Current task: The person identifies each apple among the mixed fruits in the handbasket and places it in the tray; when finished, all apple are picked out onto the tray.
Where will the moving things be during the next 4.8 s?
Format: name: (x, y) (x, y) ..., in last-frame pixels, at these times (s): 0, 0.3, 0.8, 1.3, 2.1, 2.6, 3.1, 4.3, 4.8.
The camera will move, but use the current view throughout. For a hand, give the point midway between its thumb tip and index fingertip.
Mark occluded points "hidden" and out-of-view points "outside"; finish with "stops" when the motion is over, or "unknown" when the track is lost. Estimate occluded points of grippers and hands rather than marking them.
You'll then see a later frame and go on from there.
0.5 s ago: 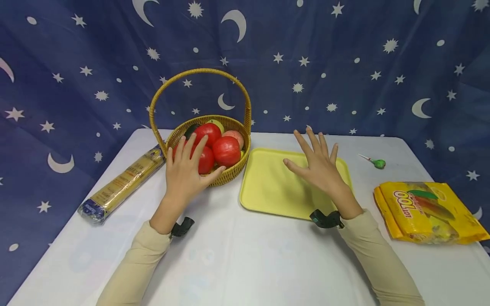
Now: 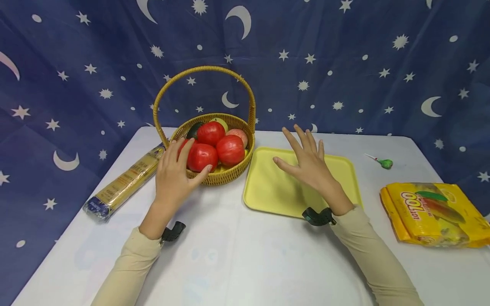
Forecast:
left hand: (201, 153) (195, 155) (192, 160) (191, 161) (191, 167) stops
right hand: (278, 144) (268, 145) (256, 148) (244, 151) (237, 152) (233, 151) (230, 150) (228, 149) (230, 145)

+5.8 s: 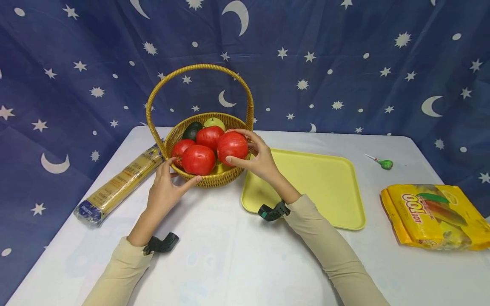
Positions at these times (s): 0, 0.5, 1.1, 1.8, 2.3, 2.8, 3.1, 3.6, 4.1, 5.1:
red apple: (233, 148) (235, 147) (238, 147) (241, 149) (245, 147) (254, 144) (258, 144) (264, 144) (270, 144) (270, 148)
right hand: (232, 144) (235, 142) (237, 144) (240, 145) (242, 144) (250, 140) (253, 140) (258, 140) (264, 139) (265, 144)

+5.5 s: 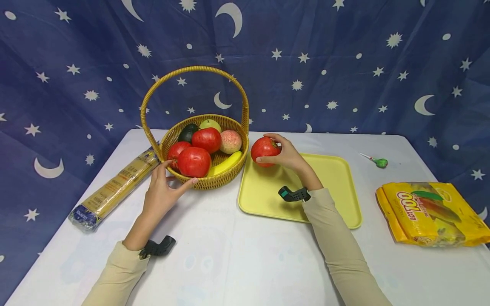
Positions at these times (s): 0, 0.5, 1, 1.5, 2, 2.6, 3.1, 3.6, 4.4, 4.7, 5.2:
right hand: (260, 147) (261, 151) (258, 156) (260, 153) (260, 152) (259, 150) (261, 148) (261, 146) (259, 141) (256, 138) (247, 142)

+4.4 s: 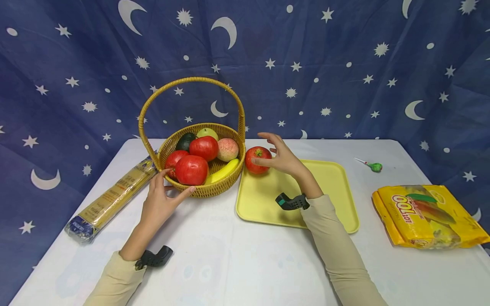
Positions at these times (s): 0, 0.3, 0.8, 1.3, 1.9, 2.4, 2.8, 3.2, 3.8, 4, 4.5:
right hand: (255, 147) (253, 144) (243, 148) (231, 158) (221, 167) (214, 173) (207, 173) (202, 170) (196, 165) (194, 165) (193, 169)

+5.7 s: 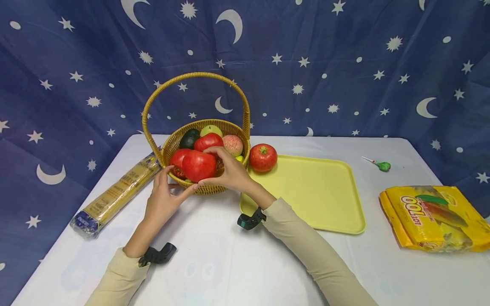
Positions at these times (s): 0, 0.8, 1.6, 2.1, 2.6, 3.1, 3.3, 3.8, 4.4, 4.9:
red apple: (199, 166) (203, 165) (207, 164) (208, 163) (210, 163) (212, 163) (213, 163) (213, 163) (219, 163) (224, 167)
right hand: (202, 167) (204, 164) (204, 164) (205, 161) (206, 162) (207, 162) (208, 163) (209, 163) (217, 161) (223, 165)

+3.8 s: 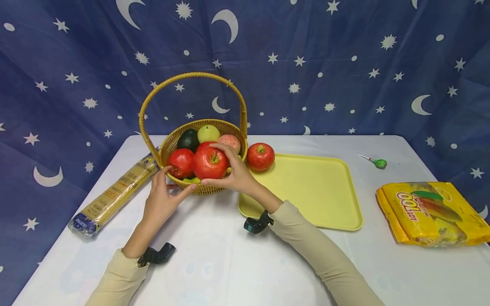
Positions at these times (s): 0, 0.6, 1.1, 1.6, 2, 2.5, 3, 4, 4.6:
red apple: (211, 163) (217, 163) (222, 166) (223, 168) (230, 166) (238, 165) (249, 163) (265, 161) (274, 159)
right hand: (206, 163) (214, 161) (220, 164) (223, 167) (228, 165) (236, 164) (247, 162) (264, 160) (272, 158)

